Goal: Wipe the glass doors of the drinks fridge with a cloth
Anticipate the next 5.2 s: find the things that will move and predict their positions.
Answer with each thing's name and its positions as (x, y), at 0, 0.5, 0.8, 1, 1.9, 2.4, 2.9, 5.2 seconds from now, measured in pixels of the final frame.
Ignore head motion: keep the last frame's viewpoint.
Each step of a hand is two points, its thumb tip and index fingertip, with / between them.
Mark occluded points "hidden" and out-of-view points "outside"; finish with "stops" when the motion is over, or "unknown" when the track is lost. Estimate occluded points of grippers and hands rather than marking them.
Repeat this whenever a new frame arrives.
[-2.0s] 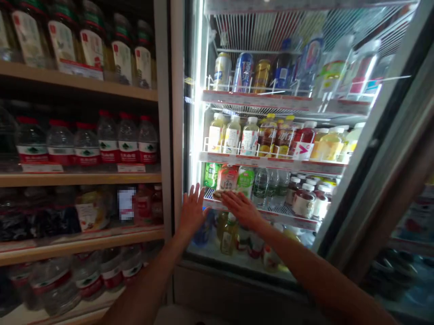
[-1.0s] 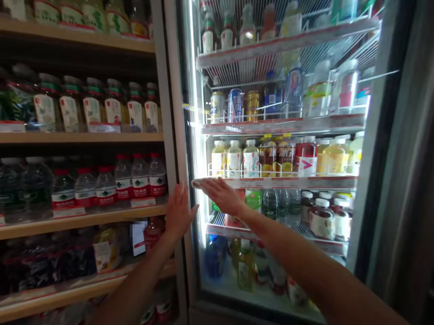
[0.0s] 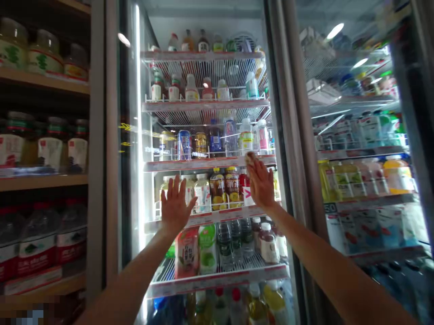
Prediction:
small beige cleaning cloth: (251, 162) (209, 177) (217, 147) (186, 170) (194, 142) (244, 133) (257, 131) (251, 145)
left hand: (196, 194)/(185, 179) (191, 193)/(180, 177) (173, 189)/(159, 176) (168, 187)/(155, 174) (161, 181)/(143, 168) (159, 180)/(140, 167) (169, 174)/(153, 162) (174, 155)/(168, 150)
right hand: (255, 173)/(252, 159) (225, 190)/(217, 174) (217, 168)/(216, 148) (201, 183)/(190, 167) (197, 165)/(193, 147) (235, 151)/(238, 136) (245, 152)/(248, 136) (248, 168)/(245, 154)

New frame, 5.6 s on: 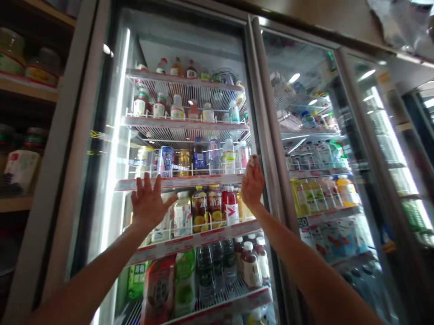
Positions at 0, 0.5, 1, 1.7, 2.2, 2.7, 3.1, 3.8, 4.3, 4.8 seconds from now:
small beige cleaning cloth: (253, 165) (228, 157) (213, 163) (159, 157) (121, 167) (118, 170) (180, 167) (165, 167) (128, 191) (133, 204)
left hand: (172, 194)/(156, 176) (174, 194)/(162, 175) (215, 180)/(215, 169) (163, 173)/(162, 159) (139, 181)/(135, 167) (140, 182)/(135, 168) (178, 183)/(179, 168) (182, 182)/(179, 167) (151, 204)/(147, 188) (149, 221)/(147, 203)
right hand: (239, 184)/(241, 169) (221, 169)/(225, 157) (233, 174)/(235, 161) (235, 178)/(236, 166) (235, 179)/(235, 166) (235, 179)/(237, 165) (240, 179)/(240, 164) (237, 188)/(238, 172) (215, 196)/(215, 180) (214, 204)/(214, 186)

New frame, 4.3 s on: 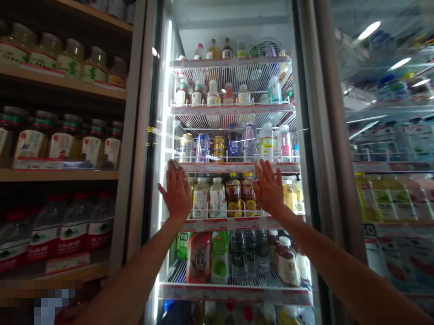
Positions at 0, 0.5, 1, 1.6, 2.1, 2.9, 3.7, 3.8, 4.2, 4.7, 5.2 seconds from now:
small beige cleaning cloth: (176, 170) (179, 181) (191, 191) (212, 203) (209, 222) (208, 201) (234, 179) (262, 204) (212, 168) (189, 149) (194, 139)
left hand: (193, 183)/(190, 168) (192, 197)/(190, 181) (200, 209)/(200, 194) (211, 224)/(212, 208) (204, 242)/(207, 226) (215, 223)/(215, 207) (241, 207)/(247, 193) (248, 219)/(258, 208) (217, 185)/(220, 170) (198, 163)/(199, 151) (194, 154)/(195, 143)
right hand: (252, 181)/(253, 164) (250, 189)/(251, 171) (247, 202)/(247, 185) (236, 214)/(234, 197) (234, 229)/(231, 212) (287, 229)/(291, 211) (289, 214)/(293, 195) (282, 211)/(286, 192) (261, 197)/(264, 179) (247, 178)/(247, 160) (246, 179)/(247, 161)

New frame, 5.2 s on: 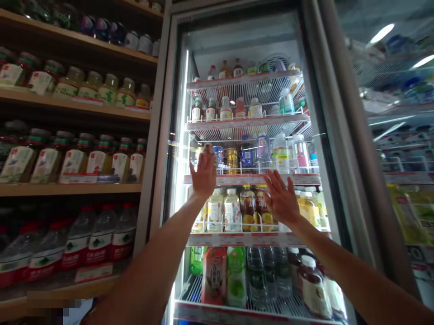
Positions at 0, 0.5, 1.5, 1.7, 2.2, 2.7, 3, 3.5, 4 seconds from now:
small beige cleaning cloth: (210, 153) (223, 154) (229, 117) (197, 97) (217, 71) (228, 70) (204, 70) (195, 68) (194, 72)
left hand: (210, 167)/(210, 156) (216, 170)/(219, 158) (225, 130)/(229, 121) (211, 109)/(210, 99) (228, 85)/(228, 73) (234, 82)/(233, 74) (211, 80)/(209, 74) (204, 80)/(203, 74) (201, 84)/(202, 78)
right hand: (263, 192)/(263, 174) (263, 191)/(263, 173) (261, 111)/(260, 98) (268, 91)/(266, 82) (278, 79)/(276, 67) (278, 80)/(277, 66) (265, 66)/(266, 58) (255, 72)/(256, 63) (255, 73)/(256, 62)

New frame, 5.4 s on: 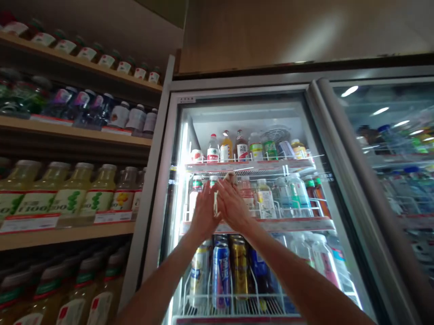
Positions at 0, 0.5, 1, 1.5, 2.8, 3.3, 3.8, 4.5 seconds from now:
small beige cleaning cloth: (229, 180) (321, 175) (298, 182) (315, 192) (342, 210) (337, 217) (287, 212) (341, 231)
left hand: (223, 206)/(216, 185) (209, 219)/(203, 196) (212, 219)/(203, 196) (213, 218)/(203, 198) (224, 240)/(218, 220) (224, 240)/(218, 219) unknown
right hand: (219, 199)/(213, 183) (301, 176)/(301, 163) (282, 193)/(283, 176) (295, 200)/(302, 182) (318, 220)/(328, 203) (309, 231)/(318, 214) (278, 237)/(279, 219) (317, 247)/(324, 229)

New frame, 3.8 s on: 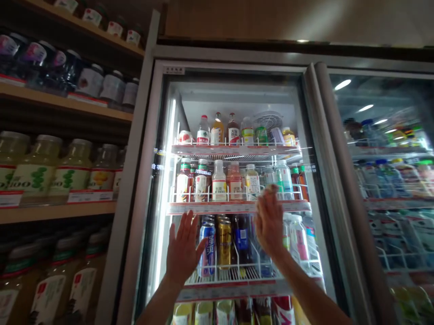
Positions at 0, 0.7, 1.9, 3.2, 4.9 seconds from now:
small beige cleaning cloth: (270, 194) (315, 211) (279, 217) (277, 219) (249, 198)
right hand: (260, 216)/(262, 200) (293, 224)/(301, 209) (274, 241)/(270, 226) (274, 244)/(269, 229) (255, 219)/(249, 203)

